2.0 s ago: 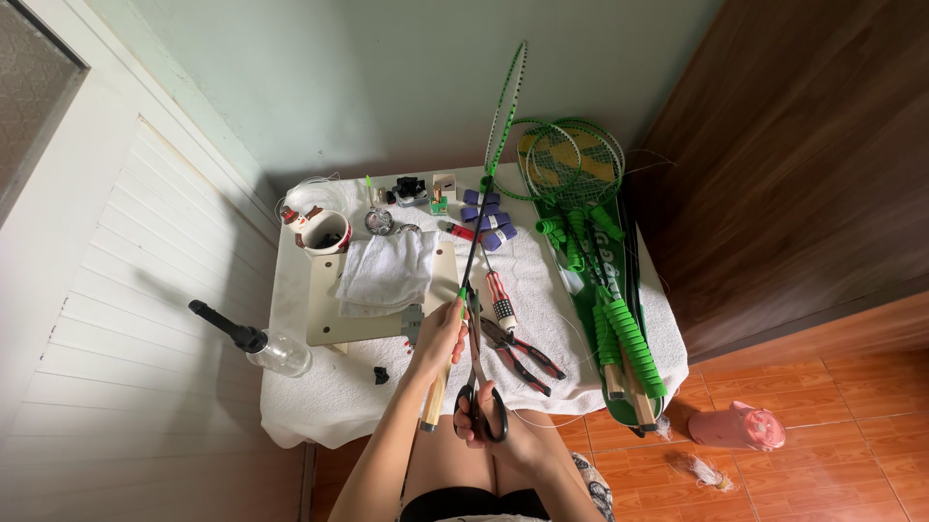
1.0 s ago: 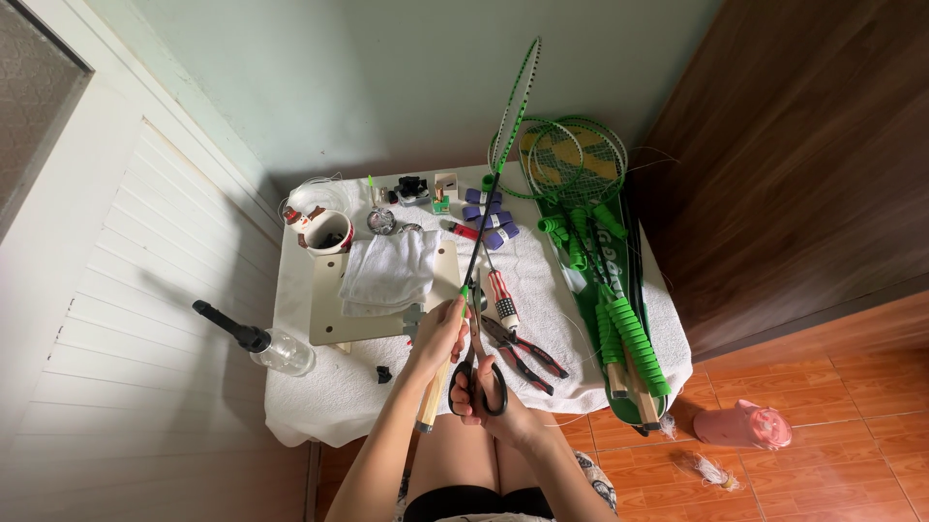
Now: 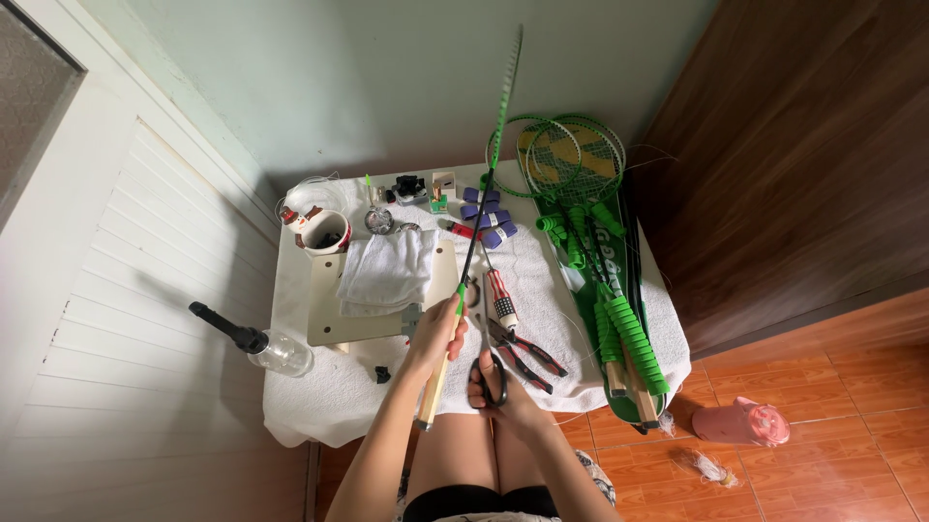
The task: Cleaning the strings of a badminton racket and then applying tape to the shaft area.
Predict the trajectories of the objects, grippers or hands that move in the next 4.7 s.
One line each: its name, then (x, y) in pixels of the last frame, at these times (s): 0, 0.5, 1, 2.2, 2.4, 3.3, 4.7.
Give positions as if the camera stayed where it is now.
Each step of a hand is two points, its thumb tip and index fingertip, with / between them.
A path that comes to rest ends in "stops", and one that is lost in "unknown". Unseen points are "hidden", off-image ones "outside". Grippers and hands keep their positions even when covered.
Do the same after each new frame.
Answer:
green and white badminton racket with bare wooden handle: (478, 225) (489, 164) (495, 152) (488, 150) (491, 144) (446, 155) (440, 157)
black-handled scissors: (486, 348) (553, 319) (539, 321) stops
left hand: (455, 295)/(464, 316) (449, 331)/(461, 363) (467, 347)/(488, 371) (467, 357)/(489, 392) (474, 372)/(477, 417) (488, 375)/(463, 427) (464, 351)/(458, 413)
right hand: (485, 352)/(475, 378) (564, 339)/(578, 334) (518, 308)/(493, 296) (486, 324)/(467, 321) (465, 351)/(444, 328) (471, 349)/(470, 348) (471, 350)/(461, 343)

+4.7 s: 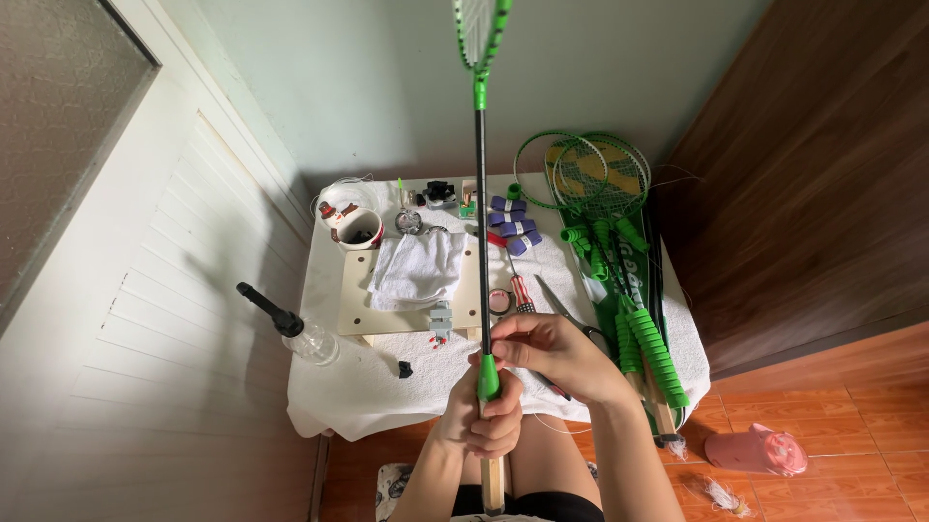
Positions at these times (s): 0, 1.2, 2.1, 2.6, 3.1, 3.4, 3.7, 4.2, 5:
green and white badminton racket with bare wooden handle: (480, 162) (488, 157) (480, 152) (488, 156) (504, 153) (521, 158) (526, 157) (518, 150) (499, 150)
left hand: (491, 353)/(482, 413) (482, 340)/(487, 397) (487, 336)/(485, 390) (497, 349)/(479, 404) (508, 373)/(481, 414) (504, 388)/(485, 425) (504, 384)/(487, 425) (516, 408)/(523, 408) (483, 336)/(501, 354)
right hand: (501, 352)/(490, 344) (503, 332)/(494, 334) (499, 321)/(495, 325) (492, 329)/(489, 335) (488, 362)/(489, 352) (488, 357)/(498, 360) (507, 333)/(505, 353) (504, 301)/(495, 318) (501, 304)/(478, 296)

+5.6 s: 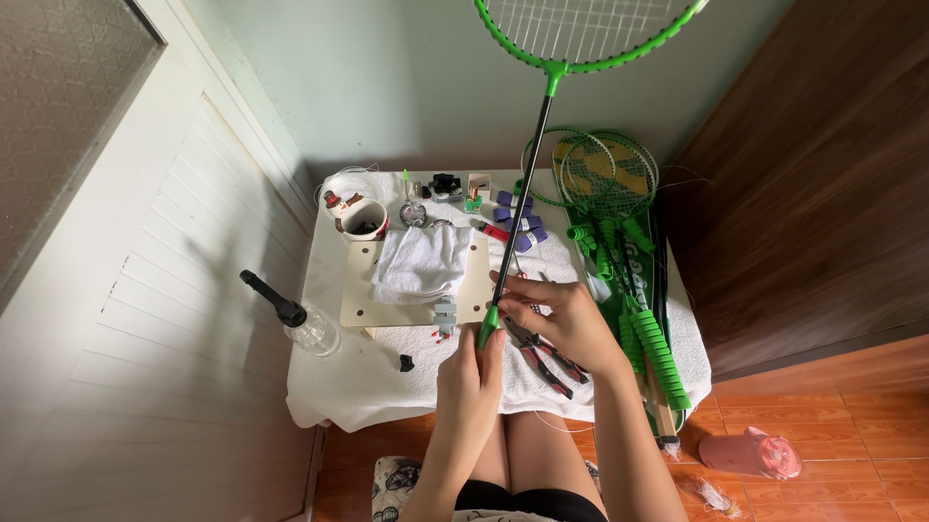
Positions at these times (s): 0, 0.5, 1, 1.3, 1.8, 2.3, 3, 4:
green and white badminton racket with bare wooden handle: (539, 136) (518, 131) (551, 143) (538, 155) (532, 163) (570, 181) (577, 202) (458, 264)
left hand: (500, 335)/(494, 341) (489, 337)/(498, 345) (496, 341)/(489, 349) (495, 354)/(490, 355) (497, 358)/(498, 364) (516, 366)/(513, 373) (508, 376)/(520, 392) (461, 354)/(479, 384)
right hand: (507, 307)/(502, 281) (506, 307)/(493, 288) (498, 301)/(488, 300) (504, 304)/(489, 307) (513, 288)/(497, 288) (568, 236)/(543, 264) (588, 204)/(556, 225) (462, 322)/(462, 294)

